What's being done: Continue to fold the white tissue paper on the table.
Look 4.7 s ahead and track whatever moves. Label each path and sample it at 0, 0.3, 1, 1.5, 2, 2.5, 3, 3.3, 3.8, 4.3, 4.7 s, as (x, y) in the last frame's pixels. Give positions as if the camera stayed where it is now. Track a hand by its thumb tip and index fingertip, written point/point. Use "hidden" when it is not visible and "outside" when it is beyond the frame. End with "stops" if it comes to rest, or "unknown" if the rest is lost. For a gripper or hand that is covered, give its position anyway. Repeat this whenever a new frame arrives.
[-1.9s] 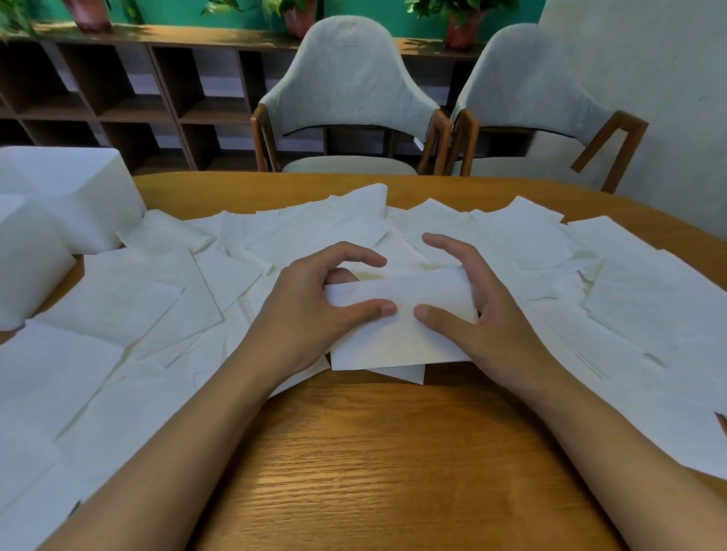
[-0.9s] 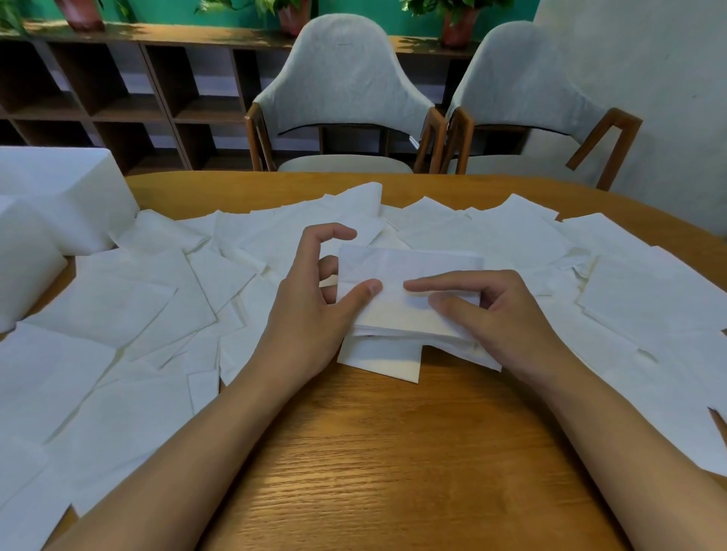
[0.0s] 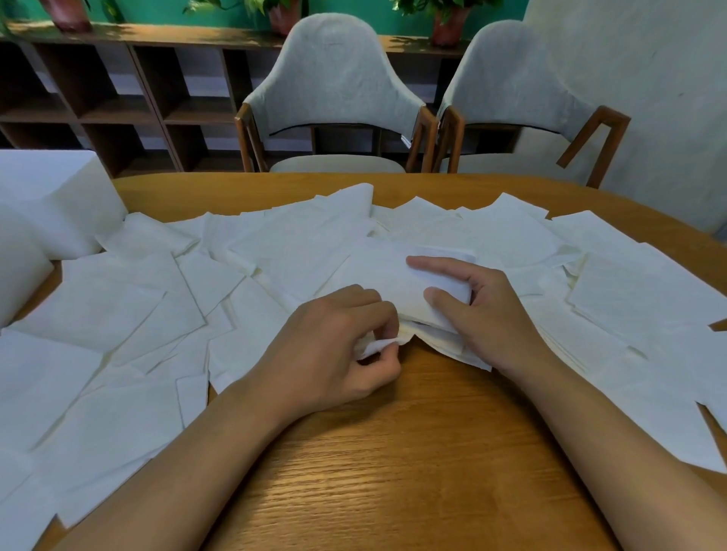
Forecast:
stack of folded white tissues: (407, 286) (410, 278) (392, 297) (399, 296) (402, 285) (428, 254) (428, 256) (421, 264) (392, 307) (390, 316) (391, 318)
white tissue sheet: (381, 343) (380, 317) hidden hidden hidden hidden hidden hidden hidden hidden hidden
left hand: (399, 344)/(390, 342) (370, 291)/(369, 299) (369, 273)/(360, 263) (377, 277)/(349, 243) (356, 268)/(358, 255) (401, 337)/(404, 311) (409, 321)/(410, 319) (397, 302)/(397, 302) (371, 276)/(364, 254) (372, 281)/(365, 268) (373, 285)/(367, 269)
right hand: (428, 284)/(410, 255) (430, 271)/(410, 260) (412, 288)/(413, 238) (409, 281)/(448, 205) (425, 281)/(415, 249) (458, 258)/(454, 224) (455, 259)/(449, 226) (449, 261)/(433, 245) (426, 277)/(414, 267) (398, 299)/(414, 227) (401, 293)/(417, 225)

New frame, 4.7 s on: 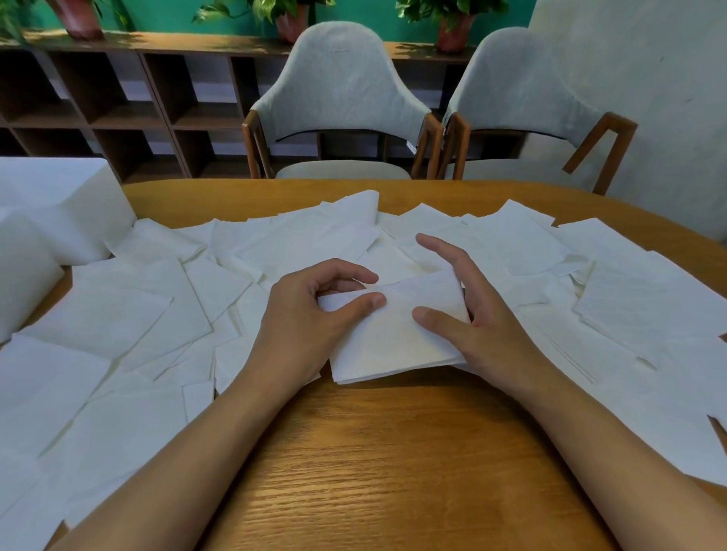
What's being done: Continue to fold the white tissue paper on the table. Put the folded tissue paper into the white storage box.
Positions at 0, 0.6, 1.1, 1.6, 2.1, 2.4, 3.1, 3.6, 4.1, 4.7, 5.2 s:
stack of folded white tissues: (396, 326) (406, 317) (392, 290) (156, 262) outside outside outside outside outside stops
left hand: (379, 293)/(373, 277) (362, 269)/(373, 265) (354, 276)/(368, 254) (66, 260)/(81, 207) outside outside outside outside outside (104, 362)/(123, 347) (116, 336)/(123, 335)
right hand: (407, 302)/(423, 233) (424, 294)/(445, 229) (407, 290)/(408, 247) (171, 270)/(172, 203) outside outside outside outside (50, 291)/(49, 261) (158, 359)/(151, 333) (152, 355)/(158, 321)

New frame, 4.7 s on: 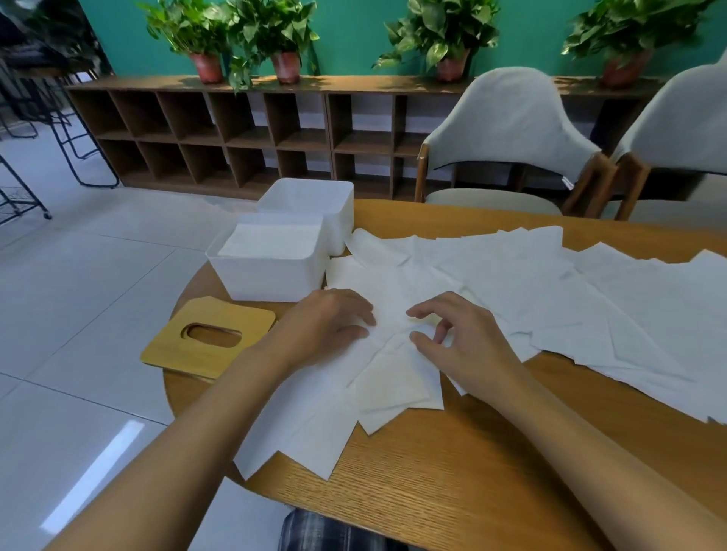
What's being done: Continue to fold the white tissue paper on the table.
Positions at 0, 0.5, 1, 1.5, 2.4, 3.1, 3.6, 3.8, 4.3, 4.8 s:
stack of folded white tissues: (346, 347) (364, 345) (425, 322) (454, 313) (482, 301) (494, 303) (520, 292) (547, 286) (537, 300) (525, 335)
left hand: (363, 329)/(373, 321) (379, 312)/(383, 313) (406, 291)/(409, 290) (424, 309)/(416, 279) (445, 338)/(450, 331) (440, 343)/(451, 326) (412, 334)/(438, 321) (463, 364)/(468, 324) (491, 296)/(498, 299) (505, 309)/(504, 309)
right hand: (412, 334)/(408, 315) (418, 330)/(418, 308) (464, 298)/(466, 289) (476, 309)/(464, 299) (502, 313)/(495, 290) (492, 322)/(493, 313) (535, 303)/(536, 295) (566, 298)/(568, 291) (566, 304)/(565, 298) (540, 319)/(540, 301)

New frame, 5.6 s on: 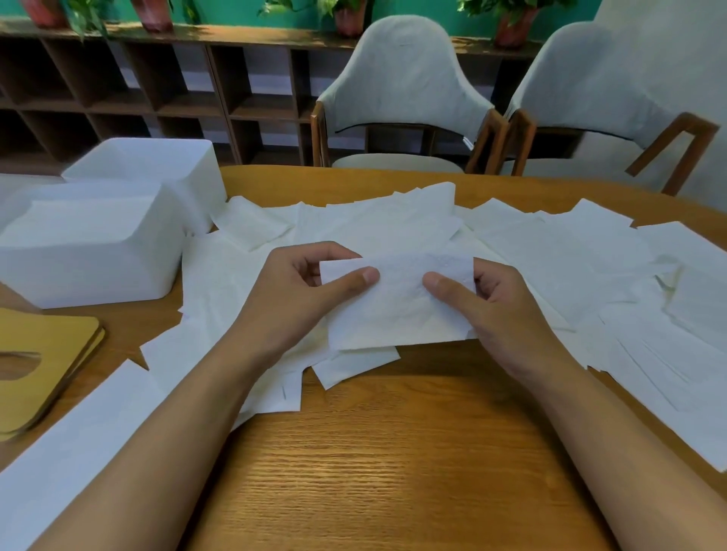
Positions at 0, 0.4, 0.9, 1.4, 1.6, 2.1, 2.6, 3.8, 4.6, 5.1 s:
stack of folded white tissues: (399, 301) (394, 300) (402, 290) (416, 279) (411, 284) (397, 313) (380, 323) (402, 290) (427, 262) (392, 308)
left hand: (368, 267)/(367, 268) (368, 275)/(365, 259) (348, 269)/(351, 251) (339, 325)/(333, 314) (335, 314)/(334, 314) (366, 288)/(379, 279) (366, 288)/(366, 271) (328, 272)/(340, 248) (350, 301)/(351, 300) (363, 288)/(363, 288)
right hand: (431, 273)/(422, 265) (421, 277)/(442, 202) (430, 275)/(417, 261) (448, 266)/(434, 251) (442, 270)/(427, 254) (391, 301)/(396, 287) (395, 313)/(388, 283) (431, 280)/(412, 267) (439, 273)/(431, 246) (404, 287)/(410, 279)

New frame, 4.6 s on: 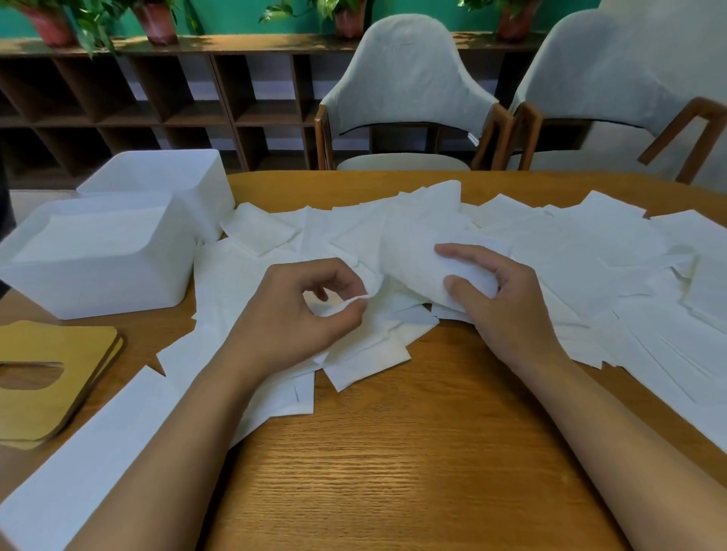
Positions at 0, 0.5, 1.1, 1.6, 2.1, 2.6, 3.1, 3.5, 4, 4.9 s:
stack of folded white tissues: (434, 261) (401, 309) (393, 313) (405, 302) (408, 282) (430, 271) (422, 272) (423, 266) (394, 301) (402, 310)
left hand: (359, 303)/(360, 302) (371, 290)/(371, 290) (380, 301)/(377, 271) (372, 280)/(360, 244) (356, 273)/(348, 227) (371, 341)/(365, 326) (367, 306)/(366, 306) (362, 275)/(357, 275) (337, 257)/(319, 227) (337, 279)/(365, 271)
right hand: (447, 272)/(438, 246) (412, 288)/(418, 280) (397, 301)/(421, 228) (416, 285)/(442, 215) (435, 280)/(418, 265) (450, 272)/(434, 258) (434, 274)/(424, 258) (422, 279)/(419, 257) (435, 269)/(426, 266) (465, 237)/(413, 272)

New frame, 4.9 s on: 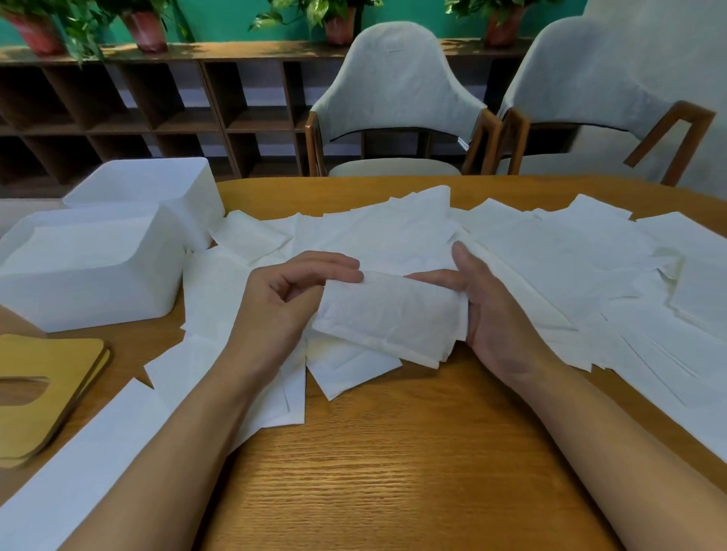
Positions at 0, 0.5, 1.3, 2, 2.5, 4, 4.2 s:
stack of folded white tissues: (391, 317) (385, 316) (379, 312) (421, 271) (417, 280) (395, 305) (393, 303)
left hand: (326, 287)/(354, 279) (350, 286)/(346, 255) (347, 280)/(345, 264) (378, 339)/(363, 271) (370, 339)/(364, 338) (350, 270)/(344, 277) (347, 269)/(341, 279)
right hand: (451, 243)/(402, 279) (400, 291)/(403, 245) (399, 297)/(414, 229) (448, 269)/(437, 238) (443, 275)/(428, 252) (411, 291)/(406, 255) (411, 283)/(410, 256)

